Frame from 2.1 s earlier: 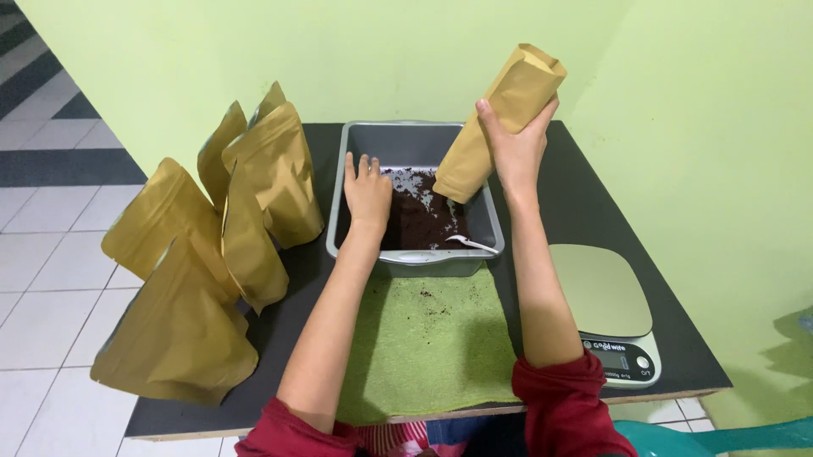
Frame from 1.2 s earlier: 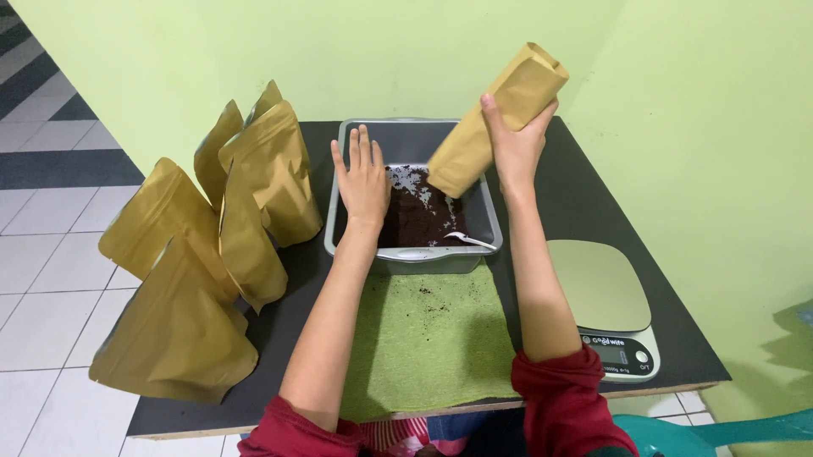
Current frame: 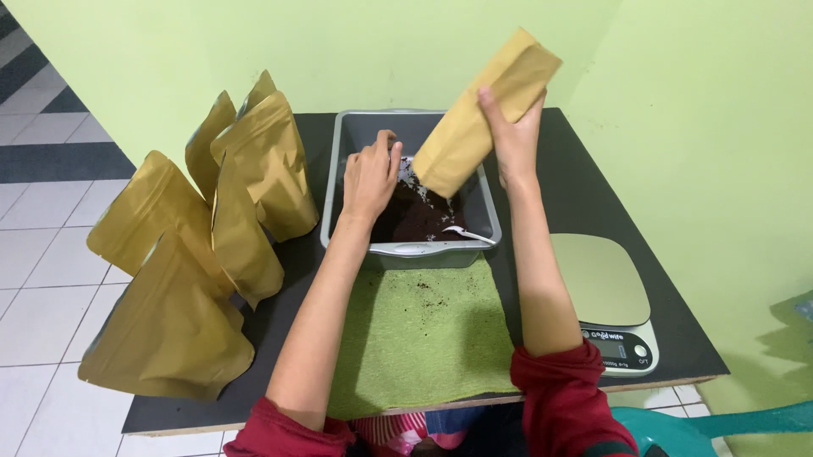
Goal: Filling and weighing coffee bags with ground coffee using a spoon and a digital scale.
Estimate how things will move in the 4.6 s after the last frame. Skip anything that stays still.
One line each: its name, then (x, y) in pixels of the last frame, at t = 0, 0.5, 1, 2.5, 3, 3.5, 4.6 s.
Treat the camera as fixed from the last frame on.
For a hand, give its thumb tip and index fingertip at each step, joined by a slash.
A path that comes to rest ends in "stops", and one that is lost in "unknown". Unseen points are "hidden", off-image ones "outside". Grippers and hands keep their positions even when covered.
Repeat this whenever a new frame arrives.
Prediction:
kraft paper coffee pouch: (485, 113) (488, 115) (484, 124) (461, 127) (443, 150) (441, 146) (535, 139)
left hand: (398, 144)/(394, 142) (393, 159)/(408, 133) (409, 171)/(416, 140) (449, 189)/(419, 113) (392, 164)/(400, 119) (416, 152)/(428, 107) (407, 142)/(384, 108)
right hand: (484, 88)/(516, 72) (497, 81)/(521, 82) (508, 85)/(498, 89) (453, 124)/(493, 69) (517, 91)/(506, 50) (460, 139)/(473, 139) (309, 176)/(309, 180)

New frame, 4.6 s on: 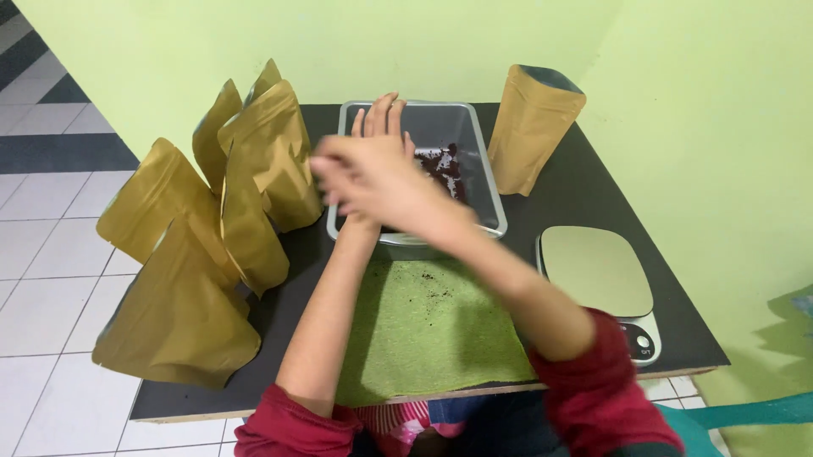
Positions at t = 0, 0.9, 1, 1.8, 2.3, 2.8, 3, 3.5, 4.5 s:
kraft paper coffee pouch: (250, 226) (505, 220) (519, 251) (498, 321) (496, 330) (495, 331) (493, 333) (493, 337) (493, 349)
left hand: (412, 134)/(389, 98) (393, 127)/(403, 109) (417, 138)/(429, 122) (490, 319)/(506, 288) (479, 309)/(494, 300) (491, 307)/(499, 317) (486, 304)/(490, 315) (480, 308)/(491, 316) (478, 322)/(486, 327)
right hand: (316, 166)/(315, 171) (499, 138)/(498, 143) (504, 202)/(505, 226) (506, 293)/(479, 298) (495, 303)/(500, 336) (517, 306)/(537, 329) (503, 313)/(515, 326) (490, 311)/(538, 312) (503, 329)/(521, 328)

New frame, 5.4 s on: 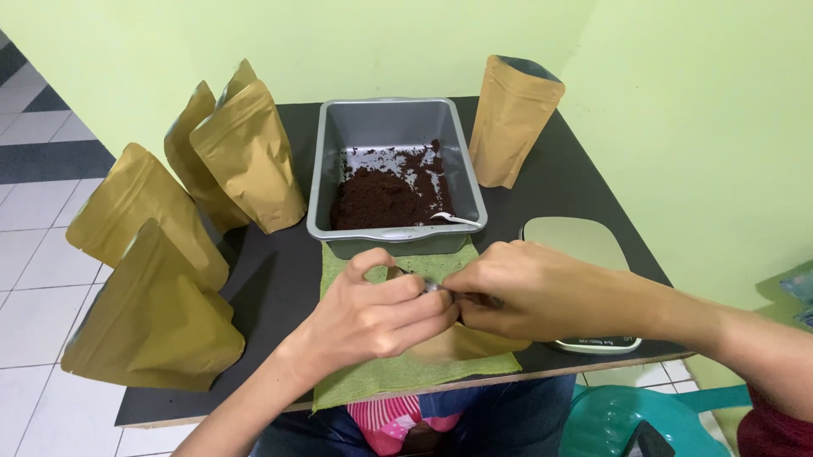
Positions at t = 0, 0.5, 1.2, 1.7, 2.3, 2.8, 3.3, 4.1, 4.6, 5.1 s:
kraft paper coffee pouch: (465, 335) (455, 308) (445, 304) (434, 302) (422, 306) (393, 122) (469, 61) (453, 100) (449, 108) (439, 88)
left hand: (457, 310)/(451, 312) (432, 304)/(420, 297) (445, 329)/(409, 288) (454, 343)/(410, 241) (442, 297)/(426, 259) (434, 140)/(372, 96) (405, 108)/(286, 25) (428, 156)/(362, 67) (425, 167)/(405, 129) (416, 146)/(396, 122)
right hand: (473, 313)/(482, 320) (494, 271)/(515, 280) (488, 264)/(462, 253) (470, 280)/(468, 251) (449, 303)/(434, 271) (478, 180)/(405, 199) (541, 88)/(528, 85) (499, 72)/(530, 60) (461, 88)/(494, 50) (433, 79)/(485, 16)

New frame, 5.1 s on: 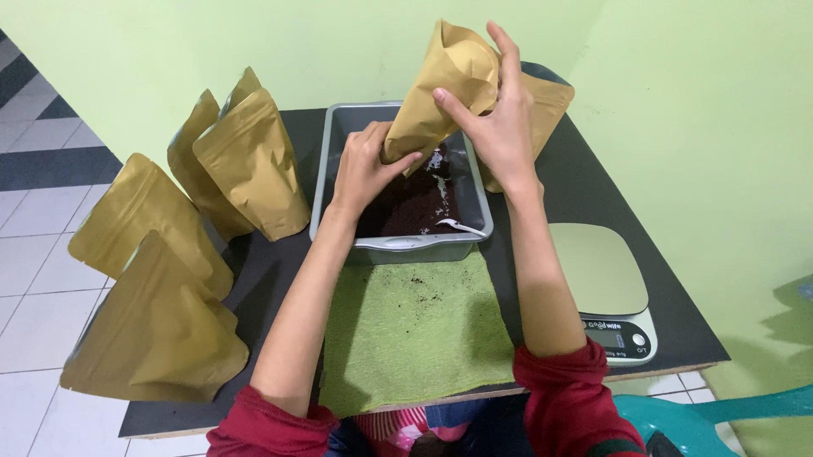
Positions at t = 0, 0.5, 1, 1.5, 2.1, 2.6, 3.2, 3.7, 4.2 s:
kraft paper coffee pouch: (442, 96) (426, 92) (427, 95) (458, 113) (464, 106) (471, 100) (433, 101) (426, 155) (671, 102)
left hand: (420, 154)/(399, 131) (415, 152)/(389, 105) (413, 159)/(392, 102) (398, 134)/(388, 95) (400, 137)/(396, 109) (402, 137)/(398, 110) (433, 180)/(397, 95) (398, 139)/(409, 103) (378, 134)/(366, 86)
right hand: (435, 89)/(488, 24) (433, 96)/(475, 29) (418, 123)/(455, 53) (447, 89)/(493, 60) (442, 87)/(512, 56) (440, 89)/(525, 57) (416, 156)/(448, 75) (451, 167)/(460, 165) (661, 172)/(673, 180)

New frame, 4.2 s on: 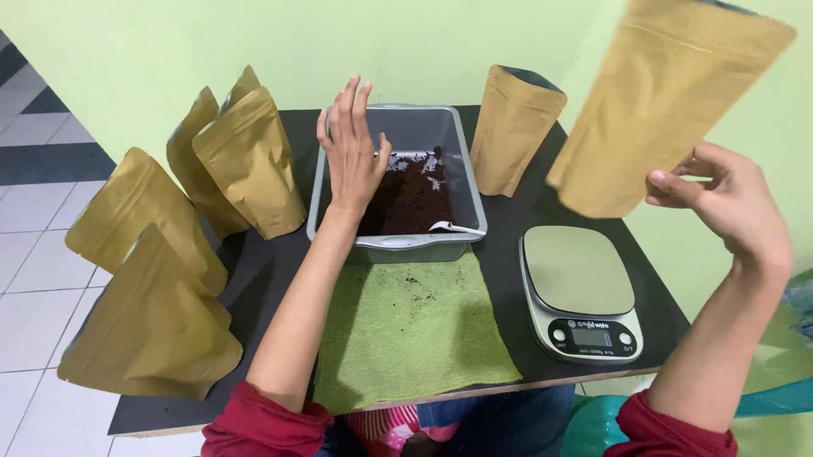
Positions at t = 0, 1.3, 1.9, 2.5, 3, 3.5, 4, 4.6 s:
kraft paper coffee pouch: (661, 108) (591, 136) stops
kraft paper coffee pouch: (150, 324) (207, 315) (445, 312) (443, 325) (454, 339) (465, 331) (447, 321) (451, 343)
left hand: (377, 134)/(367, 86) (179, 275)/(168, 280) (471, 284)/(462, 270) (469, 298)/(479, 299) (481, 317)/(448, 332) (439, 320)/(442, 331) (457, 278)/(462, 270) (456, 420)/(464, 263)
right hand: (649, 175)/(660, 183) (611, 285)/(604, 272) (493, 312)/(493, 262) (500, 298)/(497, 289) (509, 323)/(507, 321) (510, 317)/(487, 320) (482, 321)/(484, 321) (480, 381)/(481, 352)

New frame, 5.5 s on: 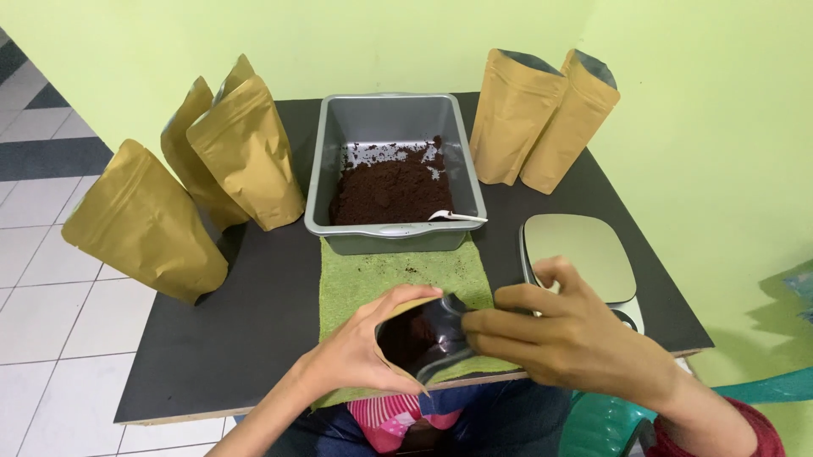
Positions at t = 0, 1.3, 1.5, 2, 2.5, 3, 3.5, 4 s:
kraft paper coffee pouch: (426, 340) (399, 74) (446, 78) (461, 107) (452, 101) (442, 73) (454, 82) (464, 97)
left hand: (423, 392)/(440, 293) (452, 122)/(315, 50) (419, 130)/(297, 26) (428, 173)/(386, 80) (423, 167)/(400, 140) (421, 145)/(392, 124) (437, 162)/(412, 114) (408, 131)/(397, 96)
right hand: (492, 333)/(474, 328) (483, 91)/(461, 106) (515, 66)/(524, 55) (503, 71)/(539, 35) (461, 70)/(507, 28) (451, 70)/outside (442, 103)/(474, 49) (441, 71)/(505, 48)

